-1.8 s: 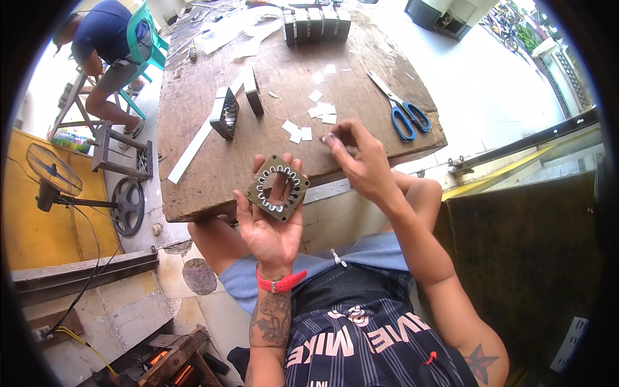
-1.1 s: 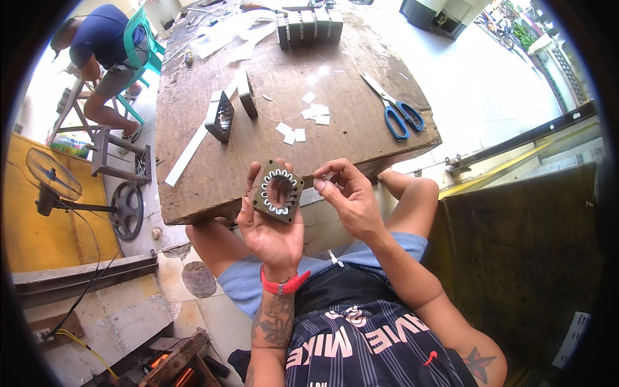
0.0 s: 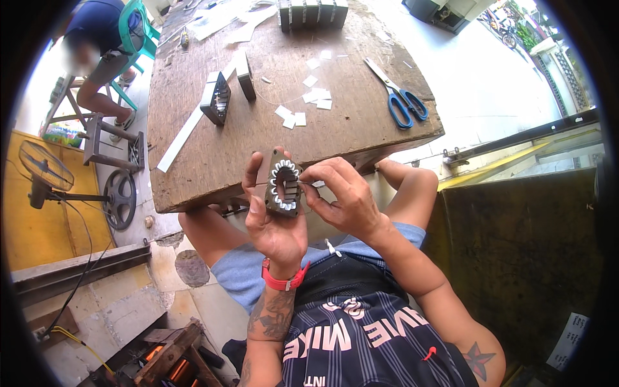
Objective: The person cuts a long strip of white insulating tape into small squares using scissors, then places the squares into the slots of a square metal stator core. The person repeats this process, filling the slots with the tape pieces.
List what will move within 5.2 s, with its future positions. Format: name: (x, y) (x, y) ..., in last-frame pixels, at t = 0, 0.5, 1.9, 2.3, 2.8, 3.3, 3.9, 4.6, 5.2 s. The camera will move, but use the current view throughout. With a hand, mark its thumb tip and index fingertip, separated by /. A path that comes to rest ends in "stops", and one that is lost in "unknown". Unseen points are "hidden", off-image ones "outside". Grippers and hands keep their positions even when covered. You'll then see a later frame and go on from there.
olive square stator core: (282, 183) (276, 183) (269, 184) (267, 184) (248, 185) (245, 187) (255, 192) (254, 191) (240, 190)
small white tape square: (300, 119) (300, 119) (292, 173) (282, 168) hidden hidden hidden hidden hidden
small white tape square: (289, 122) (289, 122) (289, 122) (289, 122) (289, 122) (282, 167) (277, 192) (276, 184) hidden
left hand: (250, 200)/(254, 155) (238, 200)/(246, 156) (241, 192)/(243, 151) (242, 192)/(241, 151) (209, 191)/(233, 153) (206, 192)/(225, 156) (225, 206)/(230, 162) (222, 204)/(231, 161) (197, 203)/(214, 162)
right hand: (307, 190)/(304, 175) (301, 191)/(296, 171) (299, 180)/(295, 161) (299, 182)/(290, 170) (290, 134)/(296, 122) (292, 167)/(284, 152) (292, 197)/(281, 186) (285, 191)/(280, 171) (280, 134)/(283, 113)

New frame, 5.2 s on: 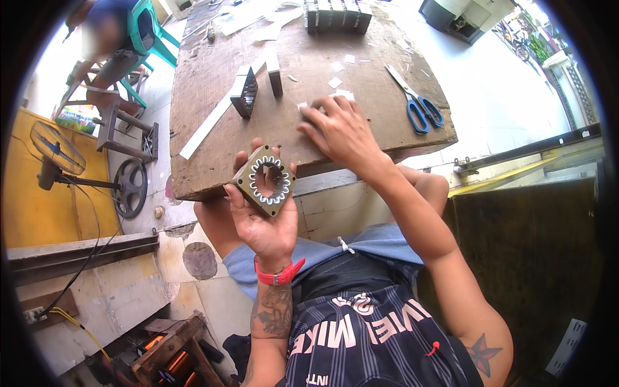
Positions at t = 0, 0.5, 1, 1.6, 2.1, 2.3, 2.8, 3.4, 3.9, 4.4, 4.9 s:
olive square stator core: (265, 180) (280, 180) (285, 182) (301, 186) (300, 187) (301, 183) (317, 59) (300, 13) stops
gray square stator core: (245, 92) (245, 92) (245, 92) (245, 92) (245, 92) (245, 92) (245, 92) (245, 92) (245, 92) (247, 158) (289, 193)
small white tape square: (303, 107) (295, 176) (321, 181) (324, 183) (323, 174) hidden hidden hidden hidden hidden hidden
small white tape square: (337, 67) (337, 67) (337, 67) (337, 67) (337, 67) (337, 67) (337, 67) (337, 67) (337, 67) (381, 126) (323, 186)
left hand: (221, 189)/(240, 151) (243, 179)/(261, 147) (240, 180)/(273, 147) (259, 177)/(287, 146) (255, 179)/(285, 149) (255, 177)/(285, 148) (267, 162)/(268, 135) (238, 165)/(230, 148) (253, 125)/(238, 65) (198, 158)/(241, 123) (239, 187)/(278, 148)
right hand: (303, 130)/(307, 111) (324, 192)/(308, 178) (328, 194)/(317, 175) (331, 188)/(321, 176) (323, 187)/(321, 169) (320, 202)/(319, 171) (319, 97)/(308, 35) (300, 24)/outside (343, 67)/(343, 64) (383, 156)/(386, 134) (329, 197)/(326, 178)

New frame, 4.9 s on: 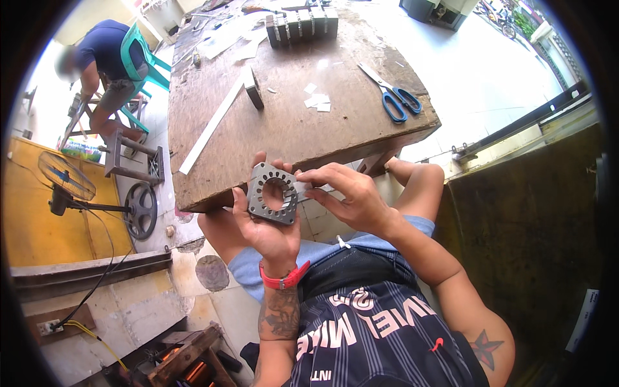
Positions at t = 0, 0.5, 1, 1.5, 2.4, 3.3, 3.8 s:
gray square stator core: (274, 193) (276, 196) (268, 191) (273, 180) (273, 188) stops
small white tape square: (299, 182) (290, 189) (286, 182) hidden hidden hidden hidden
small white tape square: (323, 107) (323, 107) (323, 107) (326, 104) (292, 181) (293, 176) hidden
left hand: (229, 192)/(261, 155) (239, 198)/(260, 155) (226, 195)/(250, 156) (233, 185)/(256, 153) (245, 192)/(249, 157) (245, 192)/(253, 161) (234, 191)/(256, 159)
right hand: (313, 194)/(304, 176) (310, 198)/(296, 186) (298, 194)/(296, 174) (326, 112)/(328, 108) (313, 187)/(296, 178) (302, 185)/(296, 169) (318, 131)/(318, 119)

